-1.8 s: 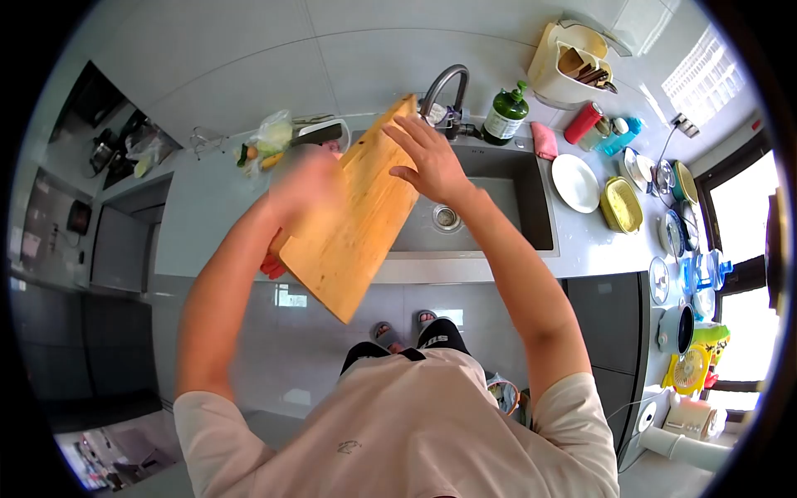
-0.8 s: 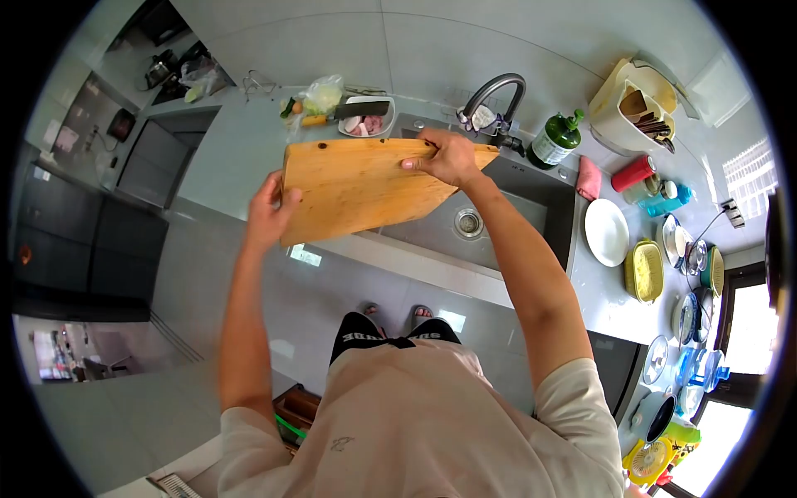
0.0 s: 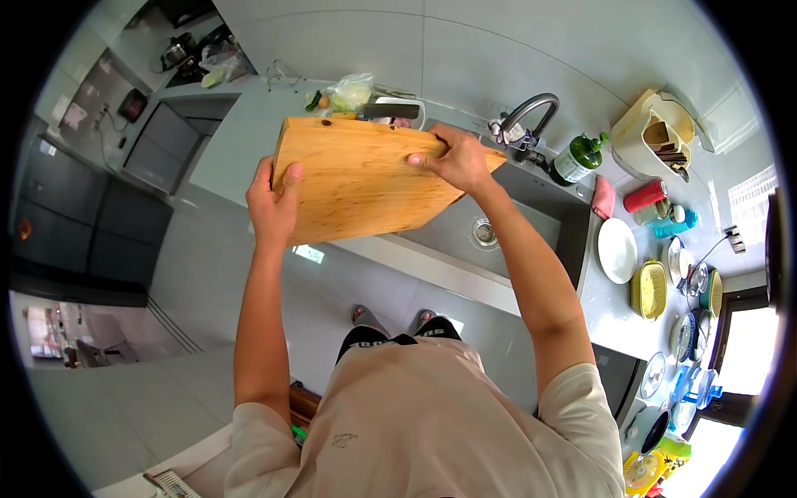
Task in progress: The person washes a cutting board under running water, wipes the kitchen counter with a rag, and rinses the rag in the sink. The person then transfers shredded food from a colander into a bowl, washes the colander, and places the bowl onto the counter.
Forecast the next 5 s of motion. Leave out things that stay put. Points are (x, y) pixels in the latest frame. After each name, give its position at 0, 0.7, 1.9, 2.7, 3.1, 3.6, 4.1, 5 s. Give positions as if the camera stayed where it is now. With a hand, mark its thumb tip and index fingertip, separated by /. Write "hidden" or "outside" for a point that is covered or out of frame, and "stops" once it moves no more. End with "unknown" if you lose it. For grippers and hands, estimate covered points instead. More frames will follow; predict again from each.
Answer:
wooden cutting board: (367, 174) (357, 175) (205, 156) (244, 164) (245, 144) (253, 139) stops
red rag: (318, 206) (318, 206) (318, 206) (318, 206) (318, 206) (318, 206) (349, 198) (411, 239)
left hand: (300, 163)/(290, 160) (292, 166)/(283, 164) (174, 191)/(186, 187) (210, 165)/(213, 163) (214, 143)/(219, 141) (250, 149)/(256, 141) (298, 172)/(305, 167) (335, 203)/(344, 201)
right hand: (407, 162)/(426, 140) (398, 162)/(414, 132) (211, 116)/(229, 124) (271, 157)/(277, 162) (264, 147)/(271, 147) (267, 173)/(271, 163) (328, 196)/(332, 179) (398, 241)/(396, 229)

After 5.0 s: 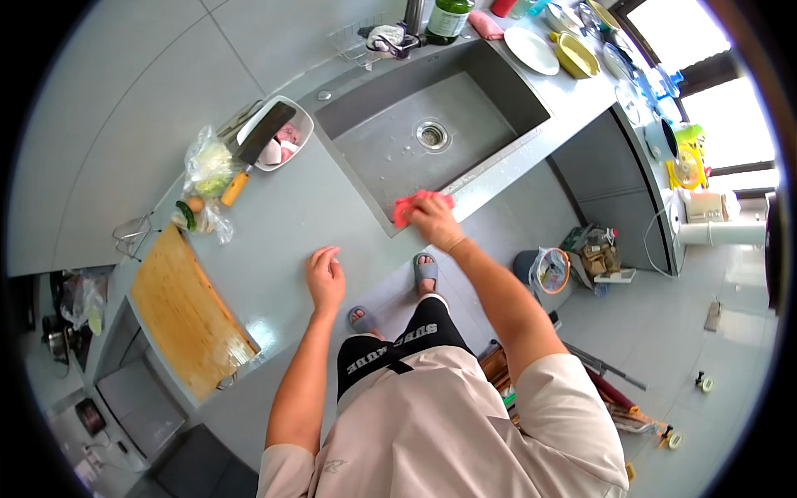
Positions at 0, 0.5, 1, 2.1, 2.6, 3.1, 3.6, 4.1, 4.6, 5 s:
red rag: (421, 207) (327, 245) (360, 147) (529, 152) (512, 126) (538, 112) (567, 106) (567, 106) (571, 99) (587, 84)
yellow colander with shredded food: (575, 55) (575, 55) (575, 55) (575, 55) (575, 55) (575, 55) (575, 55) (593, 62) stops
left hand: (334, 262)/(337, 250) (278, 275)/(272, 262) (274, 278)/(267, 264) (475, 169)/(481, 161) (492, 149)/(495, 141) (523, 110)/(526, 105) (542, 81)/(534, 77) (538, 62)/(534, 62) (539, 59)/(530, 56) (545, 77)/(541, 73)
right hand: (420, 220)/(409, 214) (320, 253)/(308, 248) (346, 157)/(337, 140) (555, 137)/(554, 134) (550, 110)/(548, 108) (560, 95)/(561, 94) (590, 70)/(593, 76) (605, 74)/(603, 77) (586, 92)/(586, 86) (594, 86)/(595, 76)

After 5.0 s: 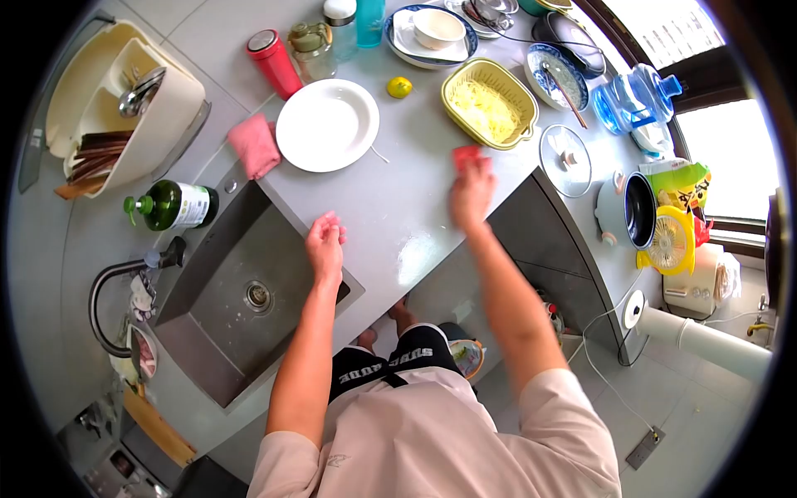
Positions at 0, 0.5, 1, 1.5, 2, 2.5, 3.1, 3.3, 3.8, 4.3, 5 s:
red rag: (467, 161) (376, 155) (400, 218) (244, 292) (191, 273) (199, 330) (217, 319) (207, 313) (216, 318) (277, 236) (290, 218)
left hand: (335, 225)/(334, 213) (285, 273)/(284, 263) (259, 304)/(259, 294) (228, 323)/(228, 316) (191, 328)/(194, 323) (169, 339)/(173, 330) (180, 316)/(186, 314) (180, 327)/(186, 323) (177, 322)/(190, 312) (217, 302)/(225, 298) (231, 311)/(234, 309)
right hand: (465, 180)/(467, 158) (370, 166)/(358, 156) (395, 233)/(386, 218) (224, 296)/(224, 289) (167, 274)/(164, 267) (169, 327)/(168, 322) (185, 306)/(196, 302) (179, 311)/(175, 306) (199, 337)/(192, 320) (256, 236)/(255, 221) (282, 232)/(276, 219)

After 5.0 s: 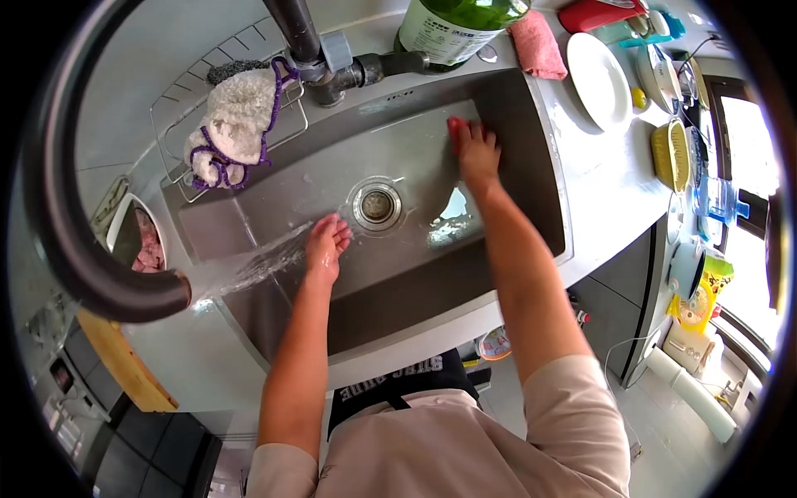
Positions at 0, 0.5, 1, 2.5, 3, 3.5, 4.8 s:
red rag: (460, 131) (476, 178) (478, 210) (311, 257) (270, 228) (395, 156) (268, 242)
left hand: (337, 217)/(338, 216) (314, 230)/(317, 227) (291, 243)/(295, 236) (247, 260)/(240, 244) (254, 266)/(247, 246) (291, 241)/(289, 227) (284, 203)/(300, 204)
right hand: (466, 143)/(464, 124) (473, 193)/(470, 173) (468, 214)/(473, 206) (303, 267)/(289, 260) (286, 223)/(272, 215) (396, 159)/(389, 144) (259, 256)/(282, 240)

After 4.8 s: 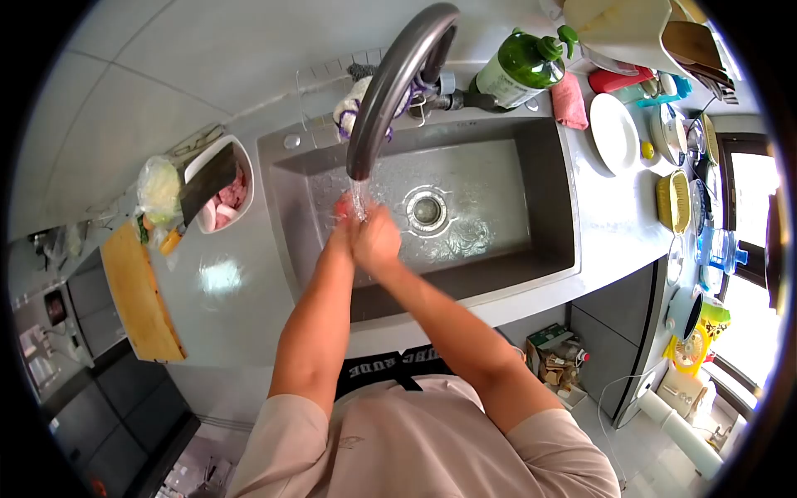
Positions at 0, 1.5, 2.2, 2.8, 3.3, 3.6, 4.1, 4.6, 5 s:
red rag: (346, 209) (383, 212) (447, 163) (445, 188) (388, 237) (412, 244) (395, 201) (404, 226) (400, 233)
left hand: (359, 186)/(372, 190) (373, 191)/(384, 192) (427, 186)/(424, 155) (448, 229)/(449, 210) (385, 215)/(412, 206) (433, 280)/(437, 258) (386, 211)/(380, 206) (393, 235)/(390, 227) (407, 264)/(393, 264)
right hand: (349, 210)/(365, 206) (362, 185)/(380, 181) (483, 123)/(501, 99) (483, 143)/(470, 124) (447, 283)/(414, 285) (426, 244)/(389, 227) (436, 230)/(429, 188) (416, 242)/(418, 226) (441, 259)/(419, 236)

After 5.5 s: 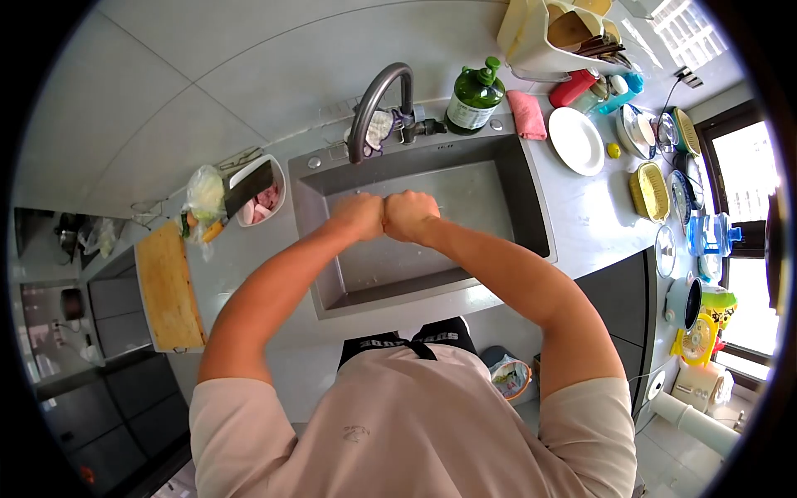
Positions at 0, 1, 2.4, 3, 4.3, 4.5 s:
red rag: (385, 217) (339, 248) (202, 363) (272, 313) (239, 314) (219, 322)
left hand: (380, 224)/(378, 215) (348, 270)/(330, 247) (181, 363)/(192, 351) (258, 294)/(277, 285) (215, 317)/(216, 308) (192, 326)/(192, 316)
right hand: (394, 221)/(396, 213) (352, 247)/(359, 230) (211, 359)/(212, 345) (291, 293)/(292, 279) (249, 295)/(254, 288) (232, 303)/(229, 290)

